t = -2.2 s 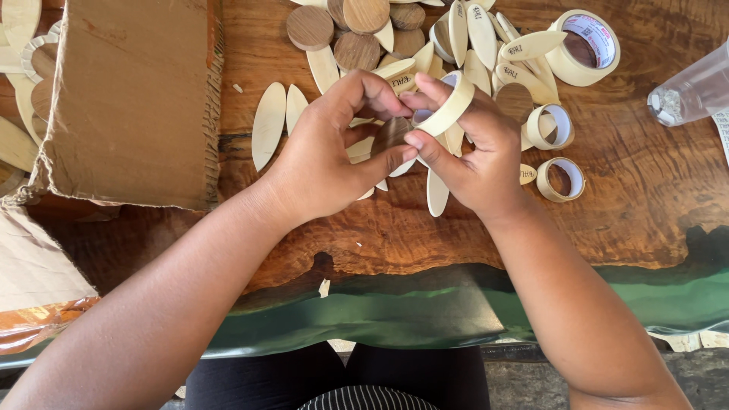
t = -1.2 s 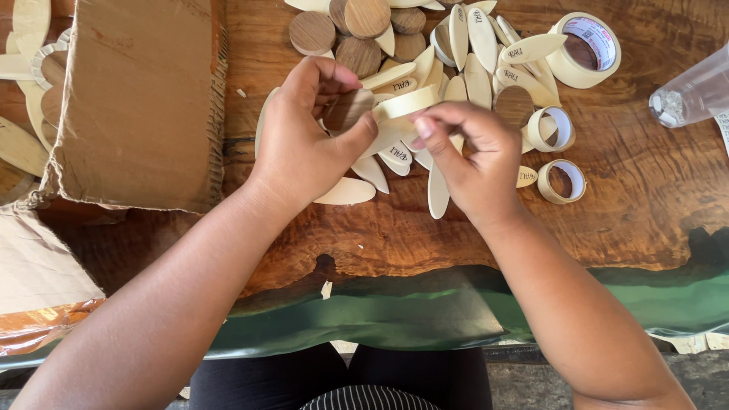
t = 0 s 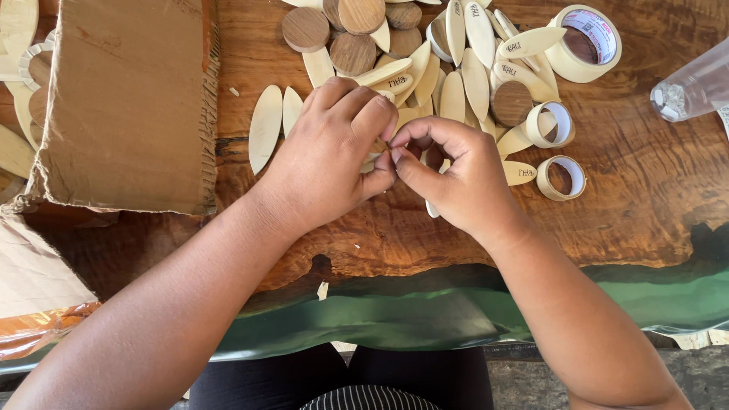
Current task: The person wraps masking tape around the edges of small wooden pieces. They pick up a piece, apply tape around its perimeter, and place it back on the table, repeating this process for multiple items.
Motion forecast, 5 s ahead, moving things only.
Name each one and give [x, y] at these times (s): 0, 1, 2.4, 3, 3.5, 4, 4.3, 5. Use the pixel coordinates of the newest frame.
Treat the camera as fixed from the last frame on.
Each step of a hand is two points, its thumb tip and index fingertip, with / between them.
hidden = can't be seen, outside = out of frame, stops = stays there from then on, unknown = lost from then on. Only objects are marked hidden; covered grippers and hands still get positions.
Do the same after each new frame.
round wooden disc with taped edge: hidden [378, 140] [349, 100] [337, 107] [365, 131] [416, 117] [434, 107] [427, 121]
thin masking tape roll: hidden hidden [428, 123] [432, 134] [437, 148] stops
left hand: [381, 158]/[380, 136] [383, 161]/[380, 135] [348, 84]/[359, 79] [352, 109]/[331, 86] [351, 102]/[386, 97] [406, 157]/[410, 83] [406, 148]/[411, 87] [422, 171]/[404, 77]
right hand: [397, 155]/[394, 154] [391, 161]/[399, 160] [420, 135]/[439, 117] [393, 152]/[432, 74] [377, 169]/[397, 120] [437, 108]/[439, 83] [454, 93]/[452, 72] [437, 108]/[425, 99]

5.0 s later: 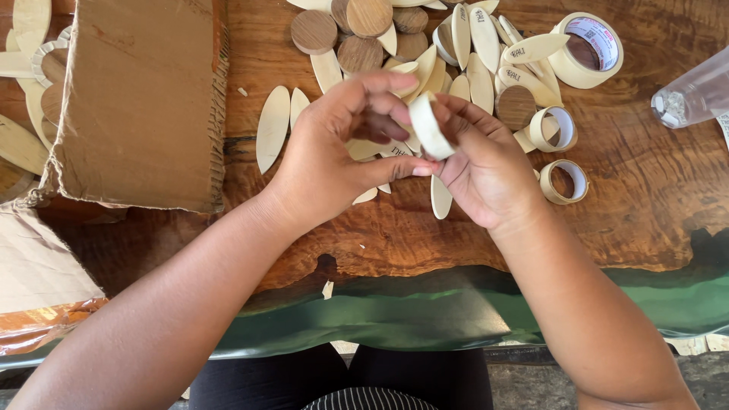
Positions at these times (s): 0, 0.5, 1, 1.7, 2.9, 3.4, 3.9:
round wooden disc with taped edge: [434, 125] [425, 127] [417, 131] [416, 102] [403, 114] [406, 124] [398, 139]
left hand: [430, 174]/[413, 81] [405, 123]/[417, 136] [402, 132]/[394, 153] [388, 106]/[395, 116] [389, 103]/[404, 104] [398, 113]/[406, 124] [394, 111]/[406, 121]
right hand: [444, 112]/[432, 104] [441, 113]/[441, 97] [432, 116]/[438, 100] [463, 92]/[420, 104] [434, 114]/[424, 110] [434, 111]/[419, 113] [421, 124]/[412, 124]

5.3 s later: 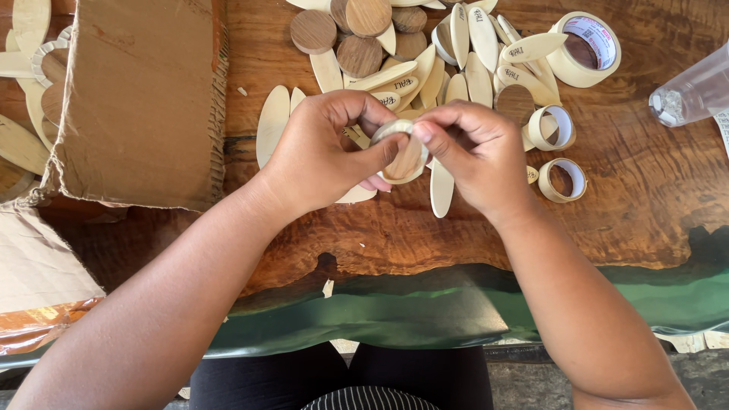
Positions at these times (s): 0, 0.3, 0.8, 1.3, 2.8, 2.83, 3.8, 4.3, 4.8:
round wooden disc with taped edge: [399, 151] [401, 153] [417, 136] [425, 117] [417, 91] [416, 91] [408, 97] [406, 94] [401, 99]
left hand: [401, 143]/[402, 135] [396, 123]/[403, 135] [401, 124]/[413, 116] [405, 127]/[425, 126] [414, 139]/[420, 89] [414, 137]/[419, 90] [402, 122]/[410, 105] [399, 114]/[407, 108] [401, 129]/[399, 114]
right hand: [416, 124]/[412, 127] [415, 123]/[412, 127] [438, 99]/[434, 107] [453, 91]/[444, 102] [440, 113]/[439, 90] [440, 114]/[438, 91] [426, 124]/[435, 98] [417, 127]/[421, 97] [413, 129]/[421, 110]

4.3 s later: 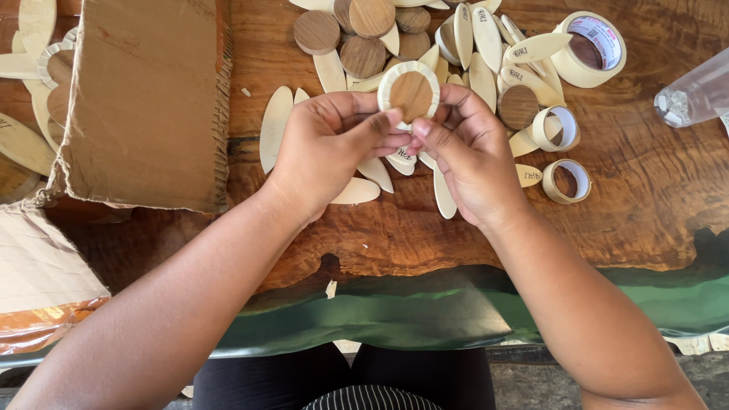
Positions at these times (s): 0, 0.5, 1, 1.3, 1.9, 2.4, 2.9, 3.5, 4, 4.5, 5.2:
round wooden disc with taped edge: [409, 95] [405, 99] [408, 98] [410, 95] [393, 94] [408, 125] [429, 122] [417, 146] [412, 169] [411, 169] [409, 142]
left hand: [402, 115]/[410, 109] [404, 129]/[402, 114] [403, 119]/[400, 115] [392, 102]/[400, 115] [369, 82]/[381, 104] [388, 115]/[403, 135] [425, 144]/[424, 84] [430, 193]/[429, 110] [426, 227]/[437, 137] [411, 221]/[435, 135] [409, 186]/[415, 104]
right hand: [420, 127]/[424, 98] [416, 129]/[424, 111] [422, 125]/[432, 113] [430, 118]/[437, 109] [443, 109]/[426, 107] [407, 144]/[416, 97] [439, 128]/[424, 114] [424, 147]/[410, 129] [418, 167]/[399, 153] [417, 166]/[389, 139] [420, 139]/[417, 107]

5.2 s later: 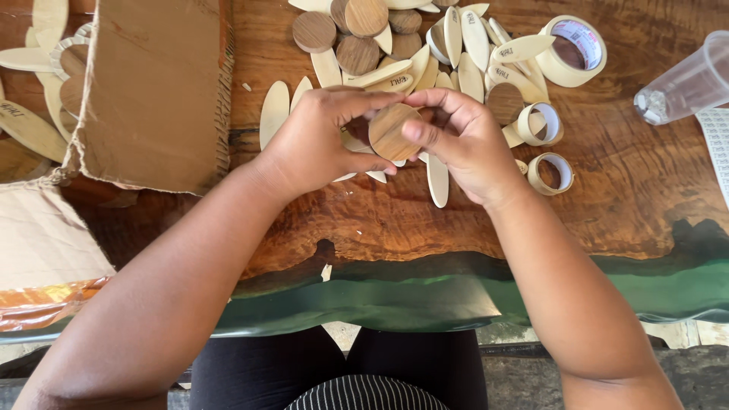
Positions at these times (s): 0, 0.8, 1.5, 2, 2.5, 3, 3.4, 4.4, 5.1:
round wooden disc with taped edge: [396, 131] [232, 107] [71, 83] stops
thin masking tape roll: [449, 131] [449, 131] [449, 131] [449, 131] [428, 87] [415, 111] [401, 97] [455, 87] [495, 70]
round dark wooden disc: [314, 31] [314, 31] [308, 17] [328, 29] [345, 81] [356, 80] [339, 83] [358, 100] [385, 104]
left hand: [397, 175]/[402, 97] [85, 43]/[22, 20] [318, 35]/[285, 4] [325, 36]/[310, 38] [365, 91]/[359, 65] [408, 107]/[387, 69] [385, 88]/[375, 79] [403, 107]/[396, 93] [370, 85]/[406, 79]
right hand: [407, 130]/[406, 101] [484, 52]/[481, 70] [473, 61]/[477, 44] [450, 85]/[459, 110] [431, 116]/[427, 111] [416, 133]/[417, 110] [423, 108]/[444, 112] [429, 99]/[449, 44] [456, 91]/[498, 25]

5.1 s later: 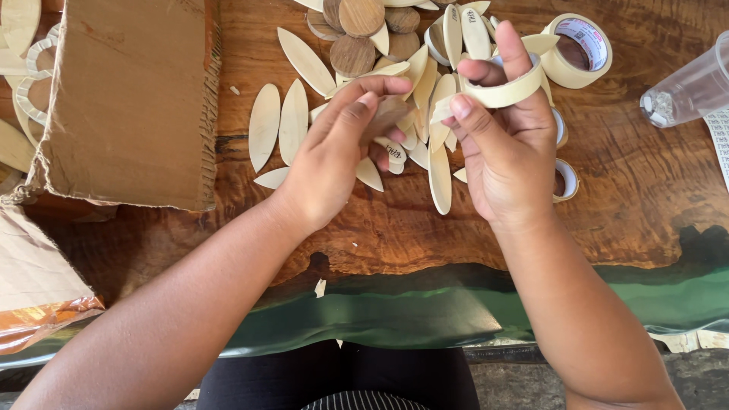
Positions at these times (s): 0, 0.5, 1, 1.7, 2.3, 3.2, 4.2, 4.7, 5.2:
thin masking tape roll: [501, 80] [470, 101] [471, 105] [469, 109] [470, 111] [468, 110] stops
round dark wooden disc: [384, 118] [393, 139] stops
left hand: [367, 97]/[406, 90] [392, 137]/[408, 117] [401, 152]/[408, 112] [408, 160]/[411, 106] [406, 156]/[409, 106] [403, 156]/[411, 107] [404, 166]/[414, 104] [401, 154]/[413, 106] [408, 151]/[412, 104]
right hand: [459, 102]/[505, 31] [434, 141]/[459, 54] [431, 149]/[467, 59] [429, 151]/[462, 59] [426, 154]/[460, 64] [424, 151]/[459, 65] [423, 149]/[456, 69] [419, 151]/[453, 72] [419, 153]/[453, 74]

